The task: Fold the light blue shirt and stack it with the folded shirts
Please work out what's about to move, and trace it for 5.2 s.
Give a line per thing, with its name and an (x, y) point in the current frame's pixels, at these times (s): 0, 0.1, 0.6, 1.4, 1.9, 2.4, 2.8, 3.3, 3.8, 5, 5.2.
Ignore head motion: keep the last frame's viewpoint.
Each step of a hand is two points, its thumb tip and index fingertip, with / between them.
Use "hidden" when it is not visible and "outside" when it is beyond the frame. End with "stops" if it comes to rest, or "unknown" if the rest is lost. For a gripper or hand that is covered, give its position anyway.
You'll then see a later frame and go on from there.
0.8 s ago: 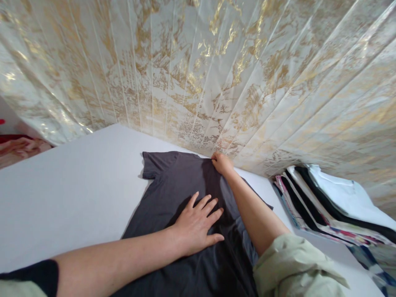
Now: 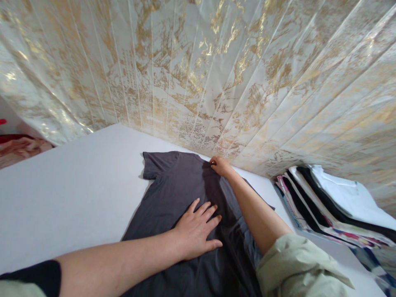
dark gray t-shirt: (189, 214) (189, 213) (188, 214) (184, 210) (191, 213) (192, 213) (194, 217) (193, 213) (192, 207) (198, 213) (199, 214)
right hand: (213, 166)/(211, 164) (213, 166)/(211, 164) (214, 161)/(214, 160) (197, 167)/(197, 160) (265, 200)/(263, 195) (278, 211)/(273, 206) (258, 214)/(257, 202) (239, 194)/(239, 185) (235, 185)/(237, 177) (241, 229)/(236, 223) (234, 239)/(227, 232)

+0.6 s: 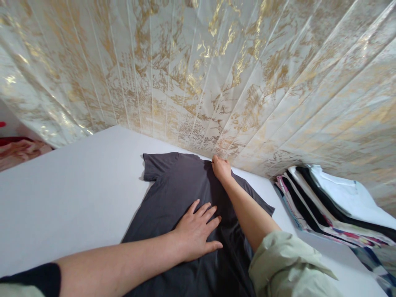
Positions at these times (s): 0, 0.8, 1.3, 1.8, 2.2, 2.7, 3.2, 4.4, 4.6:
dark gray t-shirt: (189, 214) (184, 211) (191, 213) (193, 214) (194, 217) (193, 213) (193, 208) (198, 214) (199, 214)
left hand: (224, 246)/(222, 219) (226, 255)/(225, 227) (225, 254)/(226, 227) (225, 253)/(226, 227) (226, 240)/(226, 222) (203, 174)/(202, 169) (199, 163)/(195, 155) (200, 220)/(199, 217) (205, 231)/(205, 225)
right hand: (215, 161)/(214, 160) (197, 167)/(197, 160) (265, 200)/(263, 195) (278, 211)/(274, 206) (259, 215)/(257, 203) (240, 194)/(239, 185) (235, 185)/(237, 177) (241, 229)/(236, 223) (234, 239)/(227, 232)

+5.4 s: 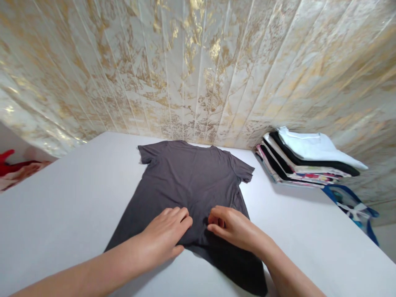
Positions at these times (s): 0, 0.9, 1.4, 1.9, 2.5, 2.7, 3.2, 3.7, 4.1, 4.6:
dark gray t-shirt: (190, 190) (194, 175) (194, 175) (193, 176) (183, 200) (183, 200) (183, 200) (186, 197) (184, 196) (182, 198)
left hand: (179, 244)/(187, 232) (163, 177)/(165, 173) (169, 196)/(176, 189) (134, 199)/(136, 196) (148, 216)/(153, 217) (169, 186)/(175, 183) (181, 181)/(181, 170) (181, 181)/(181, 169) (181, 182)/(181, 169) (180, 178)/(179, 167)
right hand: (211, 226)/(212, 225) (239, 184)/(237, 182) (234, 189)/(228, 189) (256, 196)/(248, 195) (244, 237)/(241, 243) (232, 221)/(228, 217) (255, 206)/(251, 205) (258, 176)/(254, 174) (233, 184)/(229, 176) (238, 262)/(233, 266)

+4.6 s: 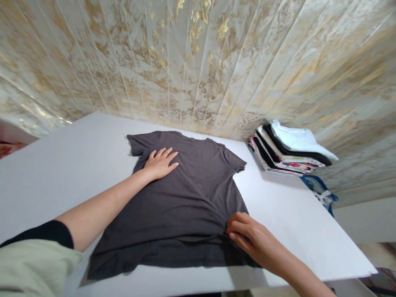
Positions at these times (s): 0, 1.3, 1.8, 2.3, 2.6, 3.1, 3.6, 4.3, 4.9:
dark gray t-shirt: (180, 181) (185, 169) (183, 167) (185, 166) (186, 168) stops
left hand: (178, 163)/(177, 153) (190, 153)/(191, 148) (191, 196)/(193, 192) (194, 167)/(195, 168) (189, 207)/(191, 200) (173, 220)/(174, 210) (125, 221)/(123, 213) (153, 198)/(154, 202) (135, 208)/(138, 210)
right hand: (231, 231)/(227, 236) (208, 150)/(211, 144) (193, 163)/(190, 154) stops

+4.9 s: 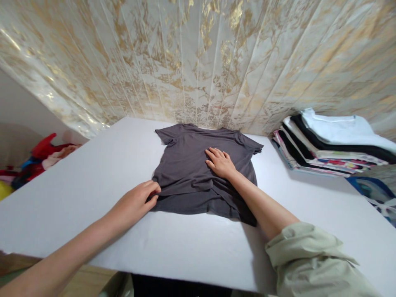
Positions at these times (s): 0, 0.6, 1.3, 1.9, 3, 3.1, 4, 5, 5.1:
left hand: (155, 197)/(157, 199) (212, 200)/(218, 203) (242, 230)/(247, 228) (213, 193)/(218, 187) (248, 216)/(249, 216) (247, 214)/(248, 215) (245, 213)/(250, 212) (272, 244)/(274, 224) (283, 266)/(286, 244)
right hand: (207, 161)/(206, 151) (218, 155)/(215, 147) (225, 158)/(224, 149) unknown

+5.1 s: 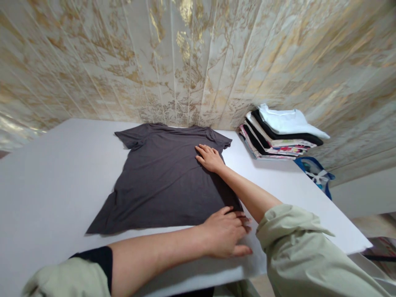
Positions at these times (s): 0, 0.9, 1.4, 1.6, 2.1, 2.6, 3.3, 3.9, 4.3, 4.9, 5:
left hand: (251, 251)/(253, 229) (142, 147)/(144, 141) (143, 147)/(144, 140) (149, 151)/(150, 145) (178, 200)/(186, 188) (191, 229)/(199, 219) (178, 208)/(177, 209) (164, 177)/(166, 166) stops

